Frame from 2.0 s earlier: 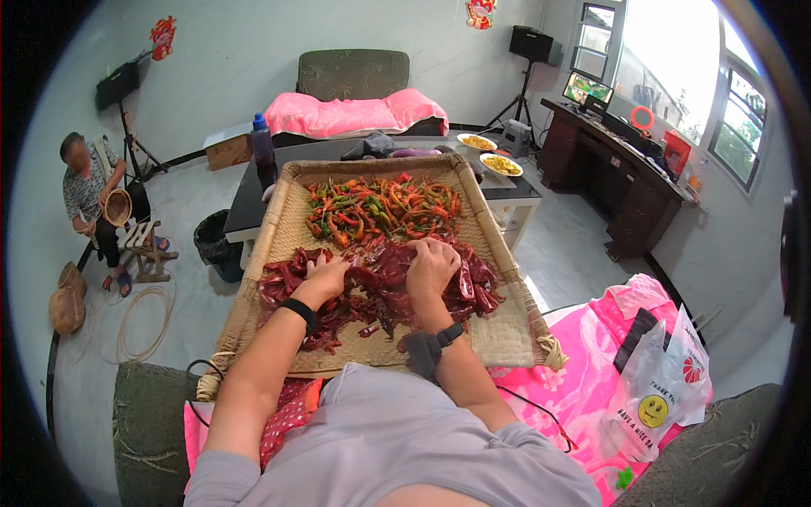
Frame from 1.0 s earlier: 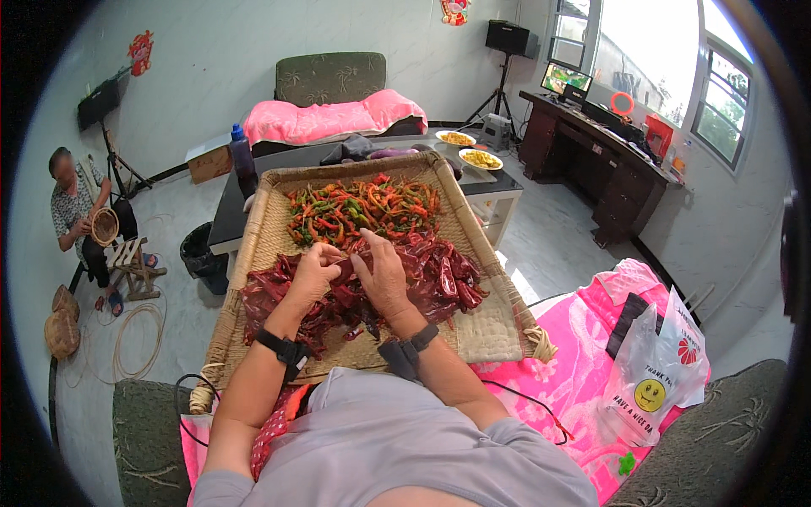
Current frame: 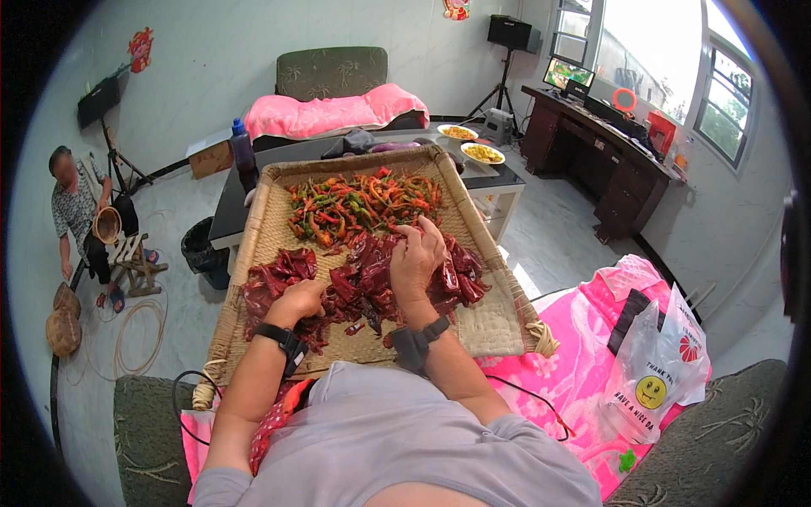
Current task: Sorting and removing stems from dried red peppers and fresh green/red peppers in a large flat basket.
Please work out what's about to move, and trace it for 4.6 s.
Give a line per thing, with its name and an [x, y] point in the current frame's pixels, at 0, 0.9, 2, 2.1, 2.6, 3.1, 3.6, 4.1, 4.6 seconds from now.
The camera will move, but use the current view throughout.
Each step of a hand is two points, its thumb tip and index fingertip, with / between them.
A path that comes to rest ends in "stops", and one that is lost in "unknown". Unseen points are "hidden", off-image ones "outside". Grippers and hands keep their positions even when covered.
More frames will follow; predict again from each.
left hand: [322, 316]/[322, 298] [298, 256]/[304, 271] [319, 275]/[317, 264] [321, 271]/[319, 255] [303, 266]/[311, 260] [298, 270]/[306, 263] [316, 263]/[319, 253] [328, 277]/[329, 267] [344, 273]/[341, 264]
right hand: [406, 243]/[405, 231] [390, 242]/[386, 233] [410, 243]/[407, 231] [409, 242]/[406, 229] [396, 246]/[392, 234] [392, 249]/[385, 239] [367, 255]/[366, 240] [369, 252]/[366, 244] [375, 245]/[377, 235]

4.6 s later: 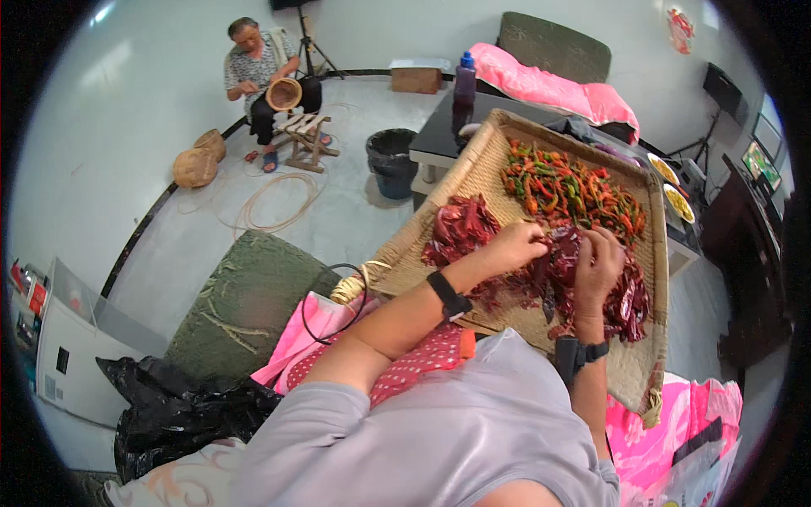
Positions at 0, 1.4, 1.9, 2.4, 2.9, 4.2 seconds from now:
broad dried red pepper: hidden hidden [519, 230] [551, 254] hidden hidden
broad dried red pepper: hidden hidden hidden hidden [530, 214] [599, 244]
left hand: [543, 249]/[542, 239] [489, 250]/[496, 241] [519, 223]/[520, 221] [529, 253]/[526, 252] [529, 216]/[528, 212] [487, 213]/[492, 209]
right hand: [584, 241]/[590, 233] [594, 249]/[594, 240] [560, 245]/[566, 232] [575, 238]/[576, 237] [621, 249]/[627, 243] [601, 250]/[612, 238]

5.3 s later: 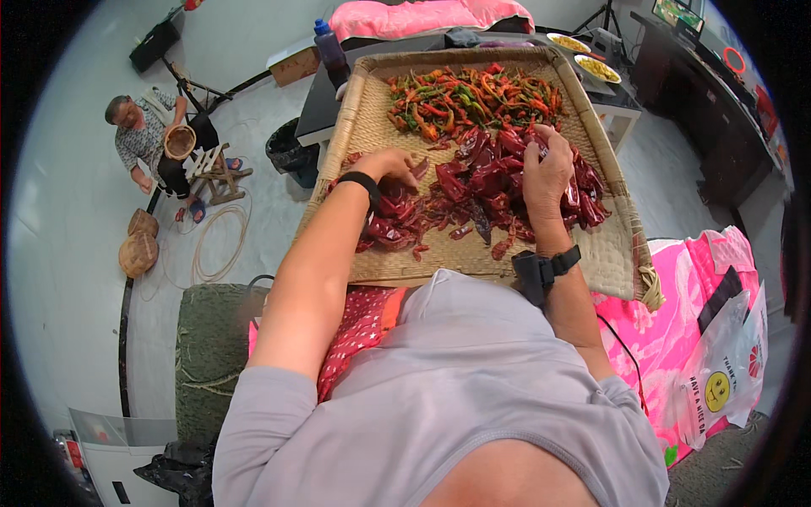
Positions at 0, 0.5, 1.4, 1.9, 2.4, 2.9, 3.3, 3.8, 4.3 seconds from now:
long dried red pepper: hidden hidden hidden hidden hidden [382, 163] [381, 164] [461, 154] [513, 143]
left hand: [413, 184]/[409, 168] [422, 179]/[416, 169] [485, 173]/[495, 152] [405, 189]/[413, 177] [466, 171]/[470, 163] [378, 166]/[374, 153] [380, 177]/[368, 168] [447, 157]/[453, 147] [423, 160]/[429, 156]
right hand: [533, 142]/[540, 128] [523, 145]/[520, 135] [547, 146]/[550, 138] [541, 144]/[543, 134] [476, 162]/[478, 141] [546, 149]/[550, 133] [538, 149]/[542, 134] [486, 141]/[485, 128] [536, 132]/[534, 125]

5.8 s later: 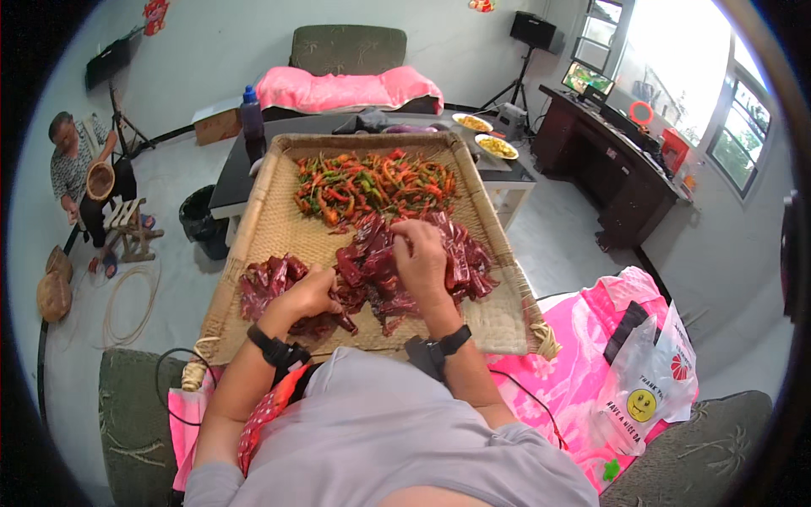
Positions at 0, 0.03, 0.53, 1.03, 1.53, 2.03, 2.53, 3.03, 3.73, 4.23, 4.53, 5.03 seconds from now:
dark dried red pepper: [343, 321] [346, 319] [375, 239] hidden hidden hidden hidden hidden hidden hidden hidden hidden
slender dried red pepper: hidden hidden hidden hidden [349, 255] [426, 203] hidden hidden hidden hidden hidden hidden
left hand: [338, 308]/[333, 289] [338, 307]/[333, 288] [322, 254]/[319, 246] [289, 285]/[290, 261] [340, 269]/[343, 253] [305, 279]/[303, 262] [301, 282]/[299, 273] [304, 284]/[305, 277] [343, 254]/[341, 249] [313, 287]/[312, 273] [314, 266]/[316, 260] [374, 255]/[366, 247]
right hand: [401, 236]/[400, 228] [398, 238]/[397, 230] [388, 239]/[388, 230] [436, 233]/[442, 220] [361, 258]/[361, 238] [437, 221]/[445, 213] [426, 235]/[431, 223] [421, 232]/[419, 224] [354, 274]/[345, 255] [397, 254]/[397, 246] [399, 250]/[400, 243] [372, 259]/[367, 235]

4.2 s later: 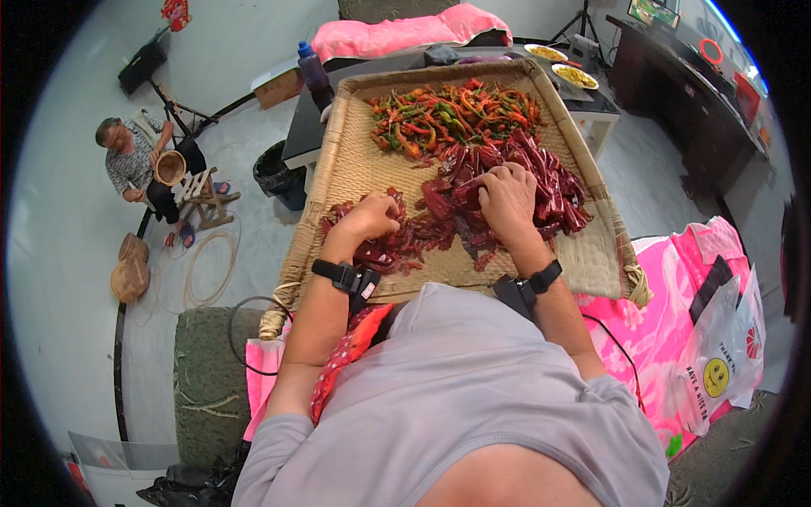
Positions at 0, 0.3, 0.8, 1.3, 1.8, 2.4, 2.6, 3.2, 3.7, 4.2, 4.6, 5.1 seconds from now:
dried red pepper: hidden hidden hidden hidden hidden hidden hidden [401, 207] [433, 201] [499, 155] hidden hidden
left hand: [396, 230]/[394, 215] [395, 208]/[396, 201] [457, 191]/[449, 184] [412, 203]/[401, 189] [414, 215]/[410, 210] [428, 166]/[431, 178] [438, 177]/[440, 186] [405, 182]/[403, 186] [432, 188]/[435, 181] [429, 213]/[428, 195] [416, 229]/[414, 219] [436, 211]/[440, 206]
right hand: [482, 190]/[481, 181] [484, 185]/[484, 177] [456, 195]/[448, 170] [510, 182]/[503, 171] [502, 167]/[499, 159] [435, 193]/[430, 171] [439, 195]/[434, 183] [516, 167]/[519, 160] [448, 199]/[441, 179] [508, 163]/[507, 149] [519, 169]/[520, 158] [454, 194]/[451, 175]

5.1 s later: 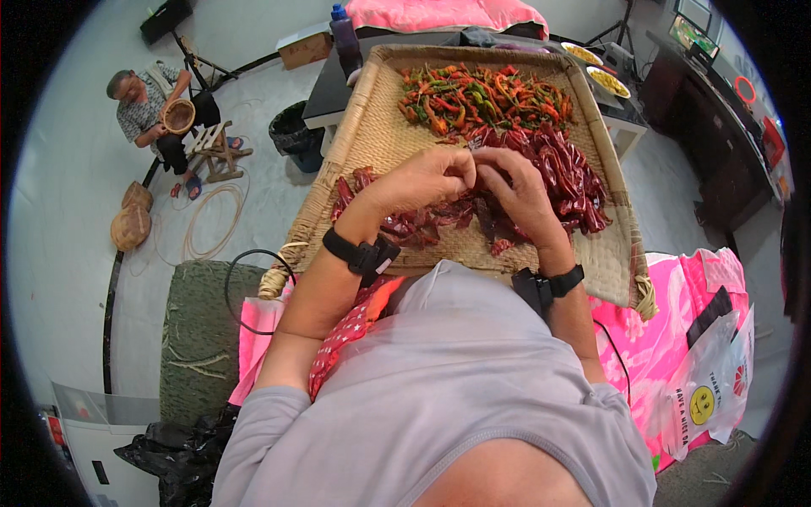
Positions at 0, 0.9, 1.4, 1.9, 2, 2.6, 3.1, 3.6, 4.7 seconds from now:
dark dried red pepper: hidden hidden hidden [386, 218] [388, 216] [449, 183] [537, 154] hidden hidden
left hand: [462, 187]/[467, 183] [414, 176]/[424, 175] [410, 211]/[422, 185] [370, 232]/[383, 210] [371, 227]/[384, 207] [441, 205]/[451, 189] [441, 197]/[445, 187] [431, 192]/[436, 174] [446, 192]/[452, 174]
right hand: [484, 172]/[483, 153] [532, 149]/[537, 136] [513, 165]/[515, 155] [533, 159]/[534, 149] [534, 159]/[534, 149] [474, 192]/[471, 178] [553, 160]/[556, 150] [501, 172]/[499, 165] [496, 176]/[491, 167]

